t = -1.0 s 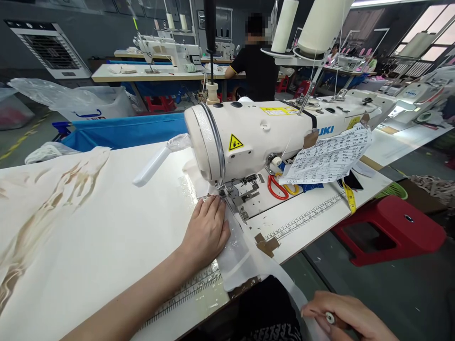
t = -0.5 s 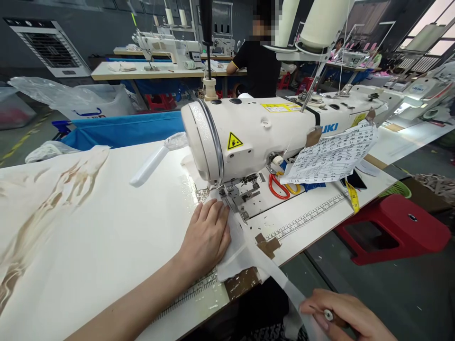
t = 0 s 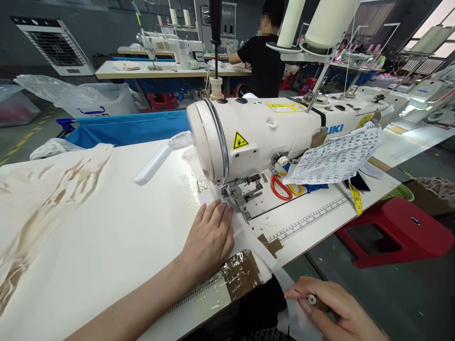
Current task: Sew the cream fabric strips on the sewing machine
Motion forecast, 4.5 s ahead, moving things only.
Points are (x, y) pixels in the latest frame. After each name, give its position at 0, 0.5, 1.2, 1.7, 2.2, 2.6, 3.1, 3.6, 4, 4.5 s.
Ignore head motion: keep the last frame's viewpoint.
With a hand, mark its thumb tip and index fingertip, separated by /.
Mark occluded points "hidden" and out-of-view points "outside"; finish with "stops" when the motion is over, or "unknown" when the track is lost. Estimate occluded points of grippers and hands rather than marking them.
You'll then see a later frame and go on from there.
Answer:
wooden-handled awl: (314, 300) (289, 276) (270, 282) (273, 289) (268, 281) (262, 265) (249, 287) (247, 226) (234, 218) (234, 218)
sheer cream fabric strip: (246, 237) (246, 236) (240, 257) (239, 248) (237, 241) (236, 231) (227, 236) (231, 221) (219, 213) (218, 213)
left hand: (231, 227)/(233, 210) (232, 227)/(234, 210) (224, 224)/(228, 206) (225, 218)/(227, 201) (228, 226)/(231, 207) (226, 225)/(231, 207) (214, 205)/(223, 206) (220, 204)/(221, 206) stops
right hand: (304, 298)/(289, 292) (284, 279)/(268, 271) (261, 285)/(247, 285) (264, 287)/(249, 288) (261, 279)/(246, 279) (256, 265)/(242, 264) (241, 304)/(219, 283) (250, 232)/(242, 222) (238, 229)/(232, 222) (240, 229)/(232, 221)

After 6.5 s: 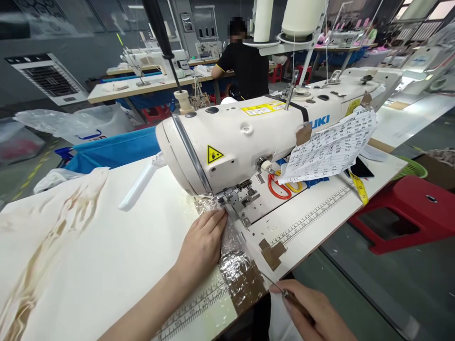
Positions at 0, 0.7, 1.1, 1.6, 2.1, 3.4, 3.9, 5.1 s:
wooden-handled awl: hidden (275, 274) (269, 263) (258, 246) (248, 238) (238, 230) (233, 225) (232, 225)
sheer cream fabric strip: (247, 248) (256, 274) (254, 276) (247, 267) (241, 264) (226, 248) (223, 244) (221, 245)
left hand: (216, 230)/(229, 215) (217, 222)/(230, 211) (213, 223)/(228, 214) (215, 225)/(228, 215) (217, 226)/(228, 217) (217, 212)/(218, 215) (217, 213)/(217, 214) (216, 214)/(216, 211)

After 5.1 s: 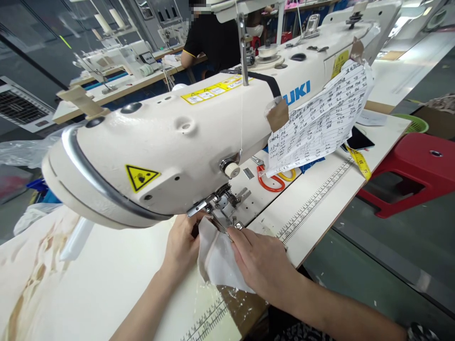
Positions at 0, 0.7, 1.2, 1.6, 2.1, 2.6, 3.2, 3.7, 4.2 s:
wooden-handled awl: (225, 231) (228, 233) (265, 282) (264, 276) (254, 262) (244, 259) (231, 248) (238, 253) (262, 253)
sheer cream fabric strip: (217, 256) (219, 260) (239, 290) (240, 283) (240, 276) (238, 267) (224, 247) (223, 260) (231, 251)
left hand: (206, 222)/(207, 219) (205, 227)/(215, 224) (216, 236)/(222, 221) (209, 244)/(222, 222) (219, 243)/(220, 218) (224, 253)/(225, 224) (217, 246)/(221, 222) (209, 239)/(216, 220) (224, 246)/(225, 224)
right hand: (238, 244)/(228, 232) (239, 242)/(230, 229) (280, 288)/(259, 279) (279, 278)/(256, 266) (268, 264)/(251, 256) (261, 263)/(244, 256) (246, 255)/(235, 248) (246, 261)/(233, 249) (268, 260)/(253, 250)

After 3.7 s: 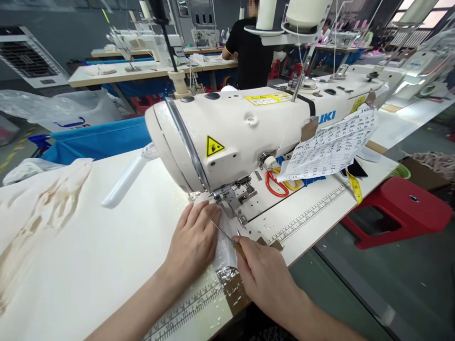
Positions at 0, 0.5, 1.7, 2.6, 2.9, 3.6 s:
wooden-handled awl: (235, 244) (260, 247) (265, 240) (231, 225) (231, 221) (222, 240)
sheer cream fabric strip: (225, 246) (235, 238) (219, 216) (193, 194) (193, 189) (185, 187)
left hand: (213, 226)/(221, 211) (226, 234)/(228, 215) (225, 237)/(228, 215) (220, 225)/(225, 208) (216, 221)/(221, 205) outside
right hand: (242, 252)/(231, 241) (265, 253)/(252, 244) (268, 248)/(258, 232) (234, 240)/(226, 233) (236, 238)/(225, 223) (233, 255)/(222, 232)

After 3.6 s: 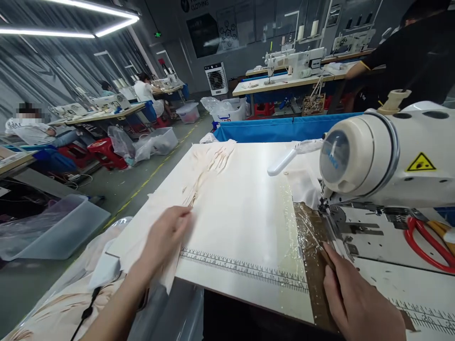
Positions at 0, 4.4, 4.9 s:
wooden-handled awl: (322, 250) hidden outside
sheer cream fabric strip: hidden (355, 290) (347, 295)
left hand: (192, 217)/(195, 214) (329, 250)/(330, 232) (313, 231)/(322, 223)

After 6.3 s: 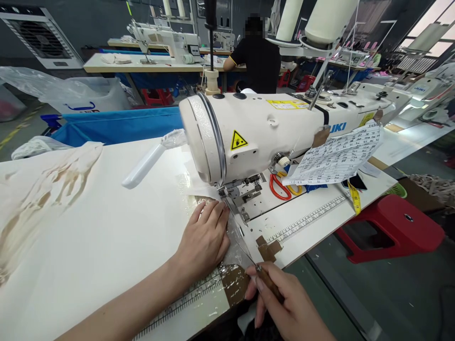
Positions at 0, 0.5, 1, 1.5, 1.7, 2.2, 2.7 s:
wooden-handled awl: (259, 270) (261, 283) (240, 255) (231, 222) (231, 221) (231, 219) (241, 233)
sheer cream fabric strip: (235, 242) (235, 241) (227, 235) (216, 220) (216, 219) (219, 222) (227, 229)
left hand: (226, 227)/(229, 208) (218, 217)/(226, 204) (219, 205)/(221, 206) (216, 207)/(218, 206) (215, 207)/(217, 205) (214, 204)/(214, 206) (215, 210)/(225, 210)
right hand: (255, 274)/(245, 278) (260, 289)/(241, 280) (248, 264)/(234, 253) (238, 233)/(231, 223) (237, 232)/(230, 222) (237, 232)/(231, 221) (248, 244)/(240, 233)

